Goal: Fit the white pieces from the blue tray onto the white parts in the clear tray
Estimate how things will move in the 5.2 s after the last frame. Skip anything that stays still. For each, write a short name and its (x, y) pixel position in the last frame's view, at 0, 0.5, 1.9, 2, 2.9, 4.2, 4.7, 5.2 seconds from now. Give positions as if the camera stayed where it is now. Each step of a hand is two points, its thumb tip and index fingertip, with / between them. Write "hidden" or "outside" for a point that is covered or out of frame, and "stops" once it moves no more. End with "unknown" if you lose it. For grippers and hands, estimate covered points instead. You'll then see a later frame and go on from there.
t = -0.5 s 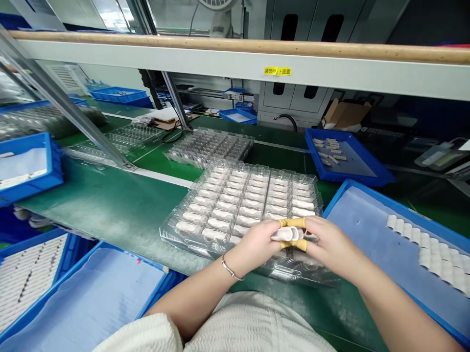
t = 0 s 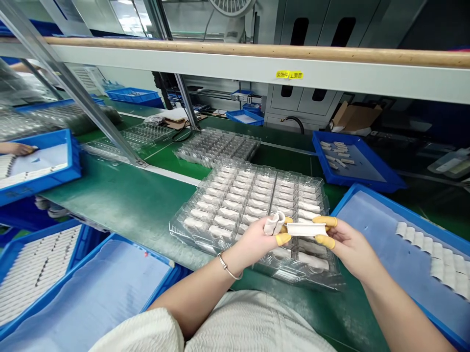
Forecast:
small bunch of white curved pieces: (274, 224) (282, 235) (274, 231) (275, 228) (272, 233) hidden hidden hidden
white curved plastic piece: (306, 230) (302, 233) (308, 199) stops
white curved plastic piece: hidden hidden (299, 226) (302, 226) (297, 232) (307, 192) stops
white curved plastic piece: hidden hidden hidden hidden hidden (289, 230) (298, 228) (298, 233)
left hand: (292, 238)/(291, 229) (282, 231)/(289, 223) (289, 239)/(292, 224) (289, 238)/(290, 227) (275, 236)/(278, 236) (277, 233)/(281, 230) (282, 236)/(282, 228) (283, 235)/(284, 231)
right hand: (315, 235)/(312, 224) (304, 233)/(301, 230) (308, 231)/(304, 223) (309, 231)/(306, 224) (307, 235)/(301, 225) (292, 238)/(295, 237) (306, 234)/(301, 226) (312, 236)/(306, 233)

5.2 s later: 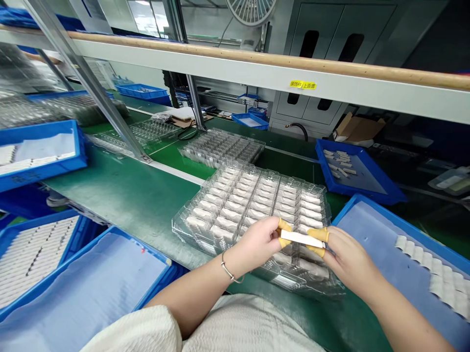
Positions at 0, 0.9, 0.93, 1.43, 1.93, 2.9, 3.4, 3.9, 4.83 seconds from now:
white curved plastic piece: (302, 239) (313, 186) (311, 186) (312, 188) (312, 189) (315, 180) (314, 183) (312, 185) (314, 189)
left hand: (286, 239)/(287, 236) (283, 236)/(289, 226) (283, 236)/(289, 227) (287, 234)/(290, 232) (288, 235)/(290, 236) (287, 233)/(290, 223) (283, 217)/(279, 235) (285, 221)/(286, 215) (286, 221)/(283, 216)
right hand: (315, 243)/(309, 240) (316, 190)/(315, 189) (315, 190)/(314, 189) (313, 193)/(315, 189) (312, 192)/(315, 191) (316, 185)/(313, 188) unknown

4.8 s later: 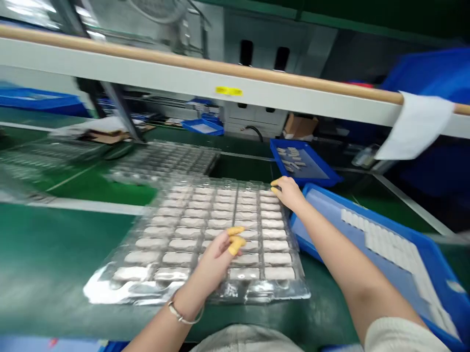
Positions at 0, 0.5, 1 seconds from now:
right hand: (274, 190)/(272, 187) (413, 273)/(419, 275) (420, 308)/(431, 316)

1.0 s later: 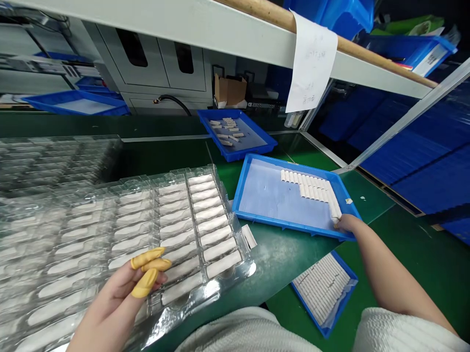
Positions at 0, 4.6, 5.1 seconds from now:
handful of white curved pieces: (336, 214) (303, 211) (300, 216)
left hand: (154, 271)/(157, 258) (161, 271)/(167, 258) unknown
right hand: (334, 224)/(339, 226) (302, 216)/(303, 211) (299, 220)/(298, 216)

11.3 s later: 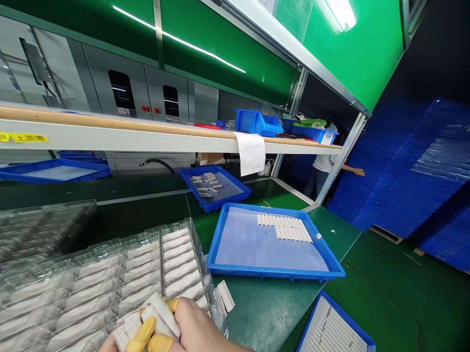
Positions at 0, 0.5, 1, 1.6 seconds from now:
handful of white curved pieces: (145, 324) (146, 324) (143, 336) (140, 342)
right hand: (153, 344)/(161, 321) (151, 331)/(149, 324) (149, 347)/(160, 325) (172, 335)/(166, 323)

